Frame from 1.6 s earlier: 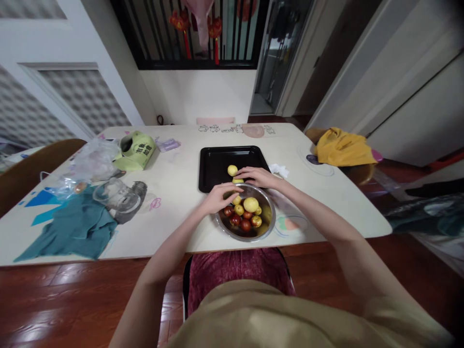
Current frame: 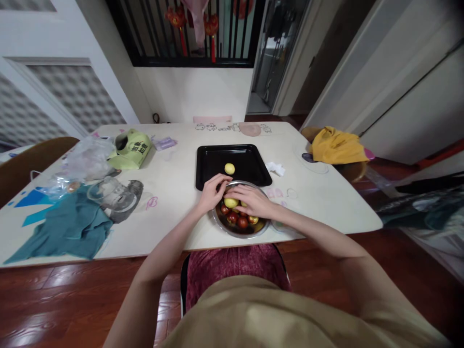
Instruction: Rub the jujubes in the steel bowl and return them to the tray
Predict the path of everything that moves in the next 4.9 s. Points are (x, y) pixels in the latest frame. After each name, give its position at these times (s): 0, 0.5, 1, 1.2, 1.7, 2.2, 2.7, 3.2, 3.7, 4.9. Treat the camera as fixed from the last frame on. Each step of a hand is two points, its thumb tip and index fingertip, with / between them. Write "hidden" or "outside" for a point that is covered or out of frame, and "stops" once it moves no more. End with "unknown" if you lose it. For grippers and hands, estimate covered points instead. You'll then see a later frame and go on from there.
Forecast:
large pale yellow round fruit: (229, 168) (229, 168) (229, 168) (229, 168) (229, 169) (242, 191) (242, 212) stops
right hand: (233, 207)/(223, 199) (232, 209)/(223, 199) (235, 196)/(228, 187) (237, 174)/(232, 170) (229, 175)/(224, 166) (239, 200)/(234, 185) (240, 222)/(233, 208) (243, 220)/(238, 204) (268, 198)/(259, 195) (272, 197)/(261, 196)

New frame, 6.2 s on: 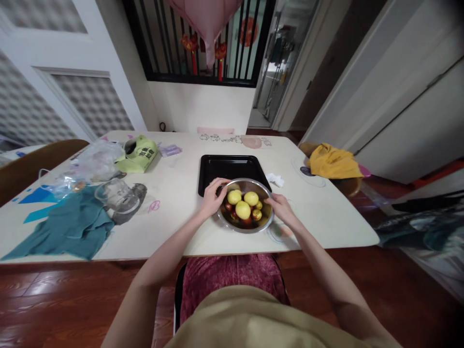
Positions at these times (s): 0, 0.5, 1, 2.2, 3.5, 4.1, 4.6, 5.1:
steel bowl: (245, 205) (235, 174) (231, 169) (261, 174) (247, 213) stops
large pale yellow round fruit: (251, 198) (238, 171) (229, 175) hidden (223, 176) stops
large greenish-yellow round fruit: (234, 197) (226, 172) (216, 173) (212, 173) stops
large pale yellow round fruit: (243, 210) (225, 185) (223, 182) (224, 189) stops
yellow jujube: hidden hidden hidden hidden hidden (249, 169) (243, 200) (245, 194)
left hand: (227, 186)/(231, 184) (232, 191)/(224, 172) (228, 191)/(224, 173) (228, 188)/(226, 174) (229, 196)/(240, 194) (229, 197)/(240, 195) (223, 194)/(236, 197) (224, 194)/(236, 197)
right hand: (264, 200)/(264, 204) (253, 172)/(249, 174) (244, 162)/(244, 160) (275, 167)/(269, 159) (242, 182)/(233, 178) (247, 181)/(240, 179) (242, 212)/(237, 215) (244, 205)/(237, 205)

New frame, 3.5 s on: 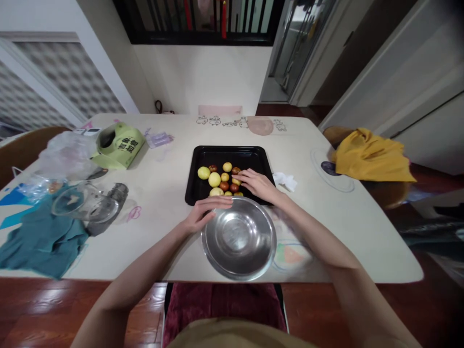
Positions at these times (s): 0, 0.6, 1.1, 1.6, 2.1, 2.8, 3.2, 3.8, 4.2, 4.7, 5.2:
yellow jujube: hidden (245, 182) (233, 226) (233, 223) (228, 234) stops
yellow-green jujube: (239, 195) (239, 195) (239, 195) (239, 195) (239, 195) (249, 195) (250, 195) (249, 192) (235, 219) (237, 221) (247, 228)
right hand: (241, 183)/(231, 178) (245, 187)/(237, 183) (236, 228)/(229, 232) (237, 221)/(229, 220) (247, 194)/(235, 195) (251, 199)/(242, 196) (255, 200)/(245, 196) (248, 198)/(241, 195) (238, 220)/(228, 224) (235, 224)/(228, 222) (240, 191)/(230, 190)

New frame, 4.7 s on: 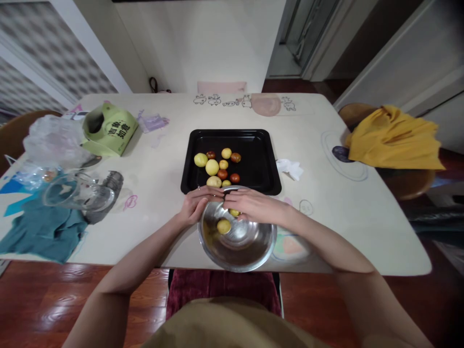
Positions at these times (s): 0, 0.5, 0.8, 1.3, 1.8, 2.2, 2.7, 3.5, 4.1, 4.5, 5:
yellow-green jujube: (235, 212) (243, 219) stops
red jujube: (235, 178) (235, 178) (238, 179) (243, 180) (236, 198) (233, 209) stops
dark red jujube: (211, 155) (211, 155) (211, 155) (211, 155) (211, 155) (211, 155) (211, 155) (211, 155) (211, 153) (210, 151) (228, 157)
left hand: (206, 199)/(224, 202) (206, 199)/(224, 202) (206, 199)/(224, 203) (207, 199)/(225, 202) (207, 199)/(225, 203) (206, 200)/(225, 203) (206, 200)/(224, 202) (207, 199)/(224, 201) (213, 153)/(214, 150) (218, 159)/(215, 153) (233, 166)/(236, 155)
right hand: (233, 214)/(225, 213) (239, 180)/(228, 178) (240, 183)/(233, 181) (244, 183)/(236, 180) (235, 203)/(231, 205) (235, 210)/(233, 217) (233, 212)/(229, 216) (256, 202)/(251, 205) (270, 194)/(261, 197) (270, 190)/(263, 194) (269, 194)/(261, 198)

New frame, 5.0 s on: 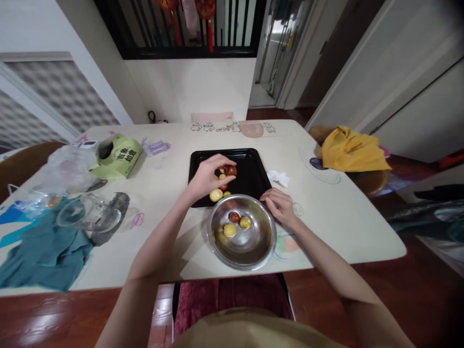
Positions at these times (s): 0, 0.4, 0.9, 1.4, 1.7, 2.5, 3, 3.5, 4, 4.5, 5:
dark red jujube: (229, 170) (232, 211) (237, 228) (242, 236) (243, 236) (238, 239) stops
mottled brown jujube: (233, 172) (233, 172) (233, 172) (233, 172) (233, 172) (233, 172) (232, 171) (236, 171) (243, 214) (244, 218) (245, 218)
left hand: (234, 177)/(235, 168) (235, 217)/(237, 206) (238, 235)/(246, 226) (240, 240)/(246, 241) (240, 238)/(246, 238) (237, 223)/(240, 224) (237, 223)/(240, 223) (237, 223)/(240, 224) (228, 217)/(232, 222) stops
right hand: (266, 199)/(259, 204) (265, 199)/(260, 206) (264, 199)/(261, 207) (263, 199)/(261, 208) (263, 199)/(261, 208) (256, 188)/(251, 188) (232, 176)/(230, 171) (236, 178)/(233, 171) (249, 214)/(239, 218) (247, 216)/(239, 220) (237, 183)/(229, 180)

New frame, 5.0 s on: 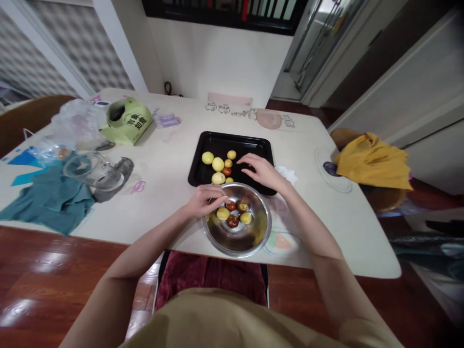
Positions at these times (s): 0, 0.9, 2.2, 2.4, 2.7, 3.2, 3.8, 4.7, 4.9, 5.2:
yellow jujube: (231, 155) (237, 160) (234, 215) stops
golden yellow jujube: (228, 163) (228, 163) (228, 163) (228, 163) (228, 163) (232, 166) (244, 202) (242, 230) stops
left hand: (227, 199)/(229, 206) (228, 199)/(229, 207) (226, 200)/(227, 207) (226, 200)/(227, 207) (227, 200)/(228, 206) (227, 200)/(229, 207) (227, 201)/(227, 207) (226, 200)/(227, 207) (226, 197)/(228, 204) (221, 183)/(227, 181)
right hand: (242, 170)/(235, 166) (239, 166)/(235, 160) (238, 214)/(234, 218) (238, 214)/(234, 218) (238, 184)/(234, 184) (234, 173)/(226, 165) (245, 203)/(237, 202) (245, 223)/(242, 235) (247, 209)/(240, 212) (267, 198)/(253, 195)

